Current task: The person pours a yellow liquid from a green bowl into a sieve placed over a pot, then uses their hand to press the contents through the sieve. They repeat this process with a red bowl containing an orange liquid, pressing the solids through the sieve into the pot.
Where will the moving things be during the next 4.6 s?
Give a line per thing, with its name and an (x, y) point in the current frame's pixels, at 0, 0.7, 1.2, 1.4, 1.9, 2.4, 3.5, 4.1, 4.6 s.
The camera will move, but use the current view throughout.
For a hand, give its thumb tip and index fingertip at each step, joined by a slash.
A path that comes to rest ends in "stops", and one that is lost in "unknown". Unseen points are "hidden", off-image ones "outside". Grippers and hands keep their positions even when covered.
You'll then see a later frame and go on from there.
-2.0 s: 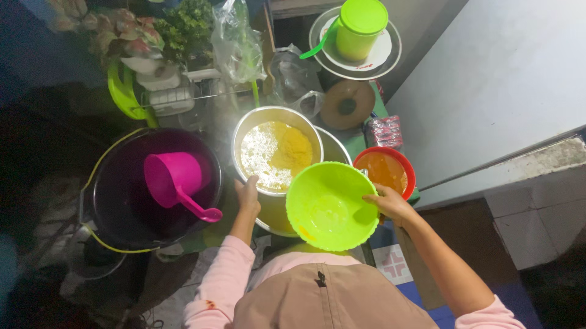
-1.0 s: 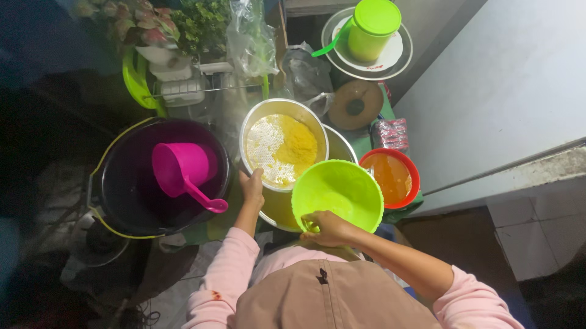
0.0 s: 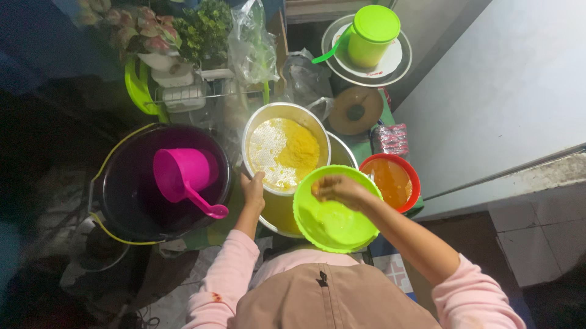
green plastic bowl: (337, 212) (338, 209) (319, 180) (302, 158) (307, 146) (305, 146) (291, 163) (340, 134) (402, 126)
round metal sieve: (287, 149) (284, 150) (282, 146) (280, 153) (283, 176) (283, 176) (307, 145) (297, 161) (296, 158)
clump of yellow pulp: (300, 148) (299, 149) (298, 138) hidden hidden hidden hidden hidden (313, 153)
left hand: (263, 173)/(254, 163) (263, 174)/(253, 166) (265, 176)/(259, 166) (268, 181)/(252, 159) (270, 184)/(259, 166) (271, 184)/(261, 165) (264, 177)/(261, 168) (274, 183)/(260, 173) (276, 185)/(266, 180)
right hand: (316, 194)/(314, 191) (326, 172)/(324, 151) (337, 165)/(325, 149) (324, 182)/(315, 173) (311, 176)/(306, 181) (309, 177)/(304, 182) (312, 176)/(302, 174) (381, 143)/(382, 121) (433, 139)/(439, 122)

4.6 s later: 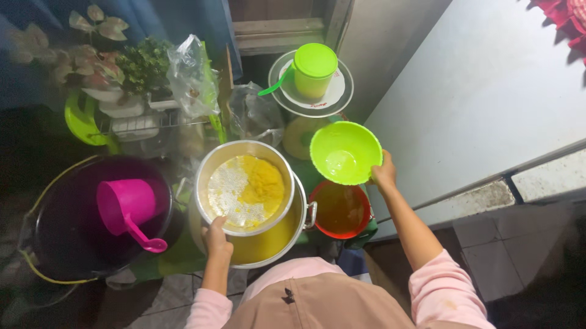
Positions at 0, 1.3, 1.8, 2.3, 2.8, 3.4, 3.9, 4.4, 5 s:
clump of yellow pulp: (262, 183) (261, 187) (249, 189) (242, 202) (234, 218) (245, 205) (245, 198) (252, 195) (251, 193)
right hand: (375, 165)/(380, 149) (356, 157)/(369, 144) (248, 208)/(243, 178) (239, 184)/(234, 175) (231, 226)/(223, 215) (239, 198)/(235, 195) (243, 202)/(239, 197) (243, 192)/(249, 189) (240, 193)/(249, 188)

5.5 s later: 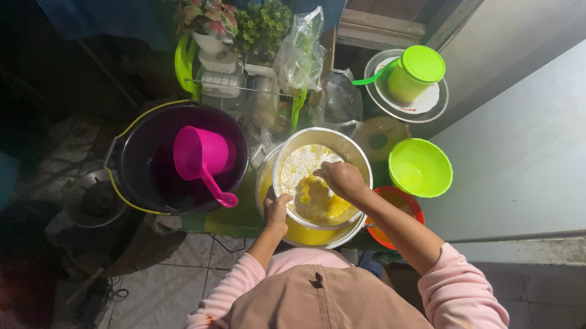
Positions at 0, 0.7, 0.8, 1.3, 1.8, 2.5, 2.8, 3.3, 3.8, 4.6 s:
round metal sieve: (322, 178) (325, 176) (325, 176) (326, 176) (326, 176) (335, 173) (365, 182) (404, 187) (410, 180) (407, 179)
clump of yellow pulp: (329, 180) hidden hidden hidden hidden (344, 174) (377, 177) (466, 177) (470, 176) hidden
clump of yellow pulp: hidden hidden hidden hidden hidden hidden hidden (406, 197) (409, 185) (411, 187)
left hand: (289, 196)/(289, 191) (292, 193)/(291, 189) (292, 193)/(292, 190) (292, 193)/(289, 191) (292, 193)/(290, 190) (300, 188)/(298, 181) (329, 192)/(326, 182) (374, 196)/(361, 182) (385, 189)/(369, 175) (383, 190)/(370, 175)
right hand: (315, 174)/(324, 172) (315, 164)/(326, 174) (316, 163)/(326, 173) (317, 162)/(324, 170) (318, 161)/(324, 172) (344, 175)/(343, 164) (367, 184)/(374, 172) (456, 181)/(462, 177) (461, 177)/(466, 171) (454, 175)/(455, 171)

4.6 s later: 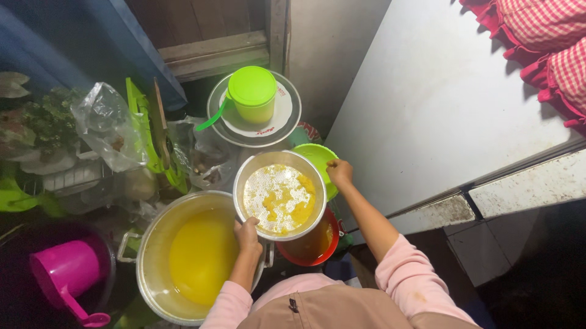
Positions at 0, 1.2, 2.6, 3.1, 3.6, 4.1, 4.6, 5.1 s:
round metal sieve: (279, 196) (183, 245) (177, 257) (181, 252) (182, 256) (177, 255) (182, 254) (181, 253)
clump of yellow pulp: (287, 201) (182, 276) (177, 279) (186, 287) (154, 291) (176, 256) hidden hidden
left hand: (257, 220)/(244, 207) (149, 284)/(150, 276) (131, 282)/(138, 272) (137, 276)/(144, 269) (135, 280)/(143, 272) (129, 280)/(135, 268) (133, 278)/(138, 265) (134, 277)/(138, 265)
right hand: (327, 166)/(328, 160) (179, 227)/(164, 214) (173, 288)/(171, 274) (186, 300)/(185, 284) (153, 280)/(146, 282) (168, 266)/(172, 261) (157, 259)/(171, 246) (155, 260)/(179, 244)

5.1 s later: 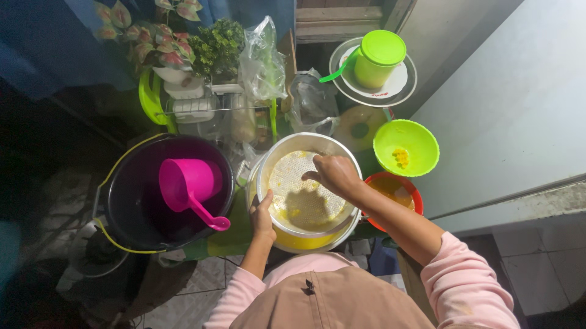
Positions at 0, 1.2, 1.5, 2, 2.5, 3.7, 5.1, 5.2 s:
clump of yellow pulp: hidden hidden hidden (321, 153) hidden hidden (308, 212) (301, 214)
right hand: (302, 178)/(322, 171) (309, 166)/(323, 173) (309, 164)/(322, 173) (323, 157)/(321, 148) (305, 172)/(293, 163) (330, 185)/(318, 177) (320, 216)/(316, 214) (316, 215)/(309, 209)

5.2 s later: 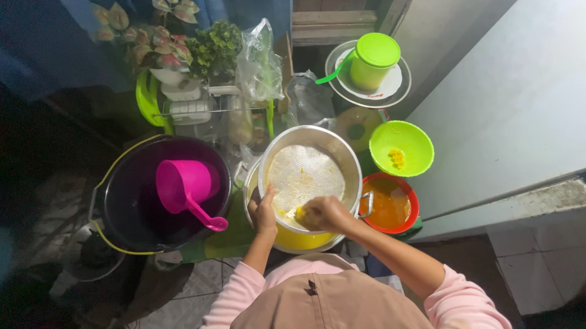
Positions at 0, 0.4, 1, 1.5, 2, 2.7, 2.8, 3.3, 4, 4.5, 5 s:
clump of yellow pulp: (300, 214) (304, 173) (303, 171) (303, 170) (315, 191) (325, 160) (327, 155) (300, 209) hidden hidden (320, 192)
right hand: (315, 214)/(309, 209) (314, 185)/(302, 175) (287, 195)/(279, 189) (311, 175)/(299, 171) (324, 190)/(314, 188) (332, 163)/(325, 157) (335, 159)/(328, 149) (305, 220)/(301, 218) (325, 199)/(325, 197) (334, 210)/(330, 210) (319, 176)/(312, 185)

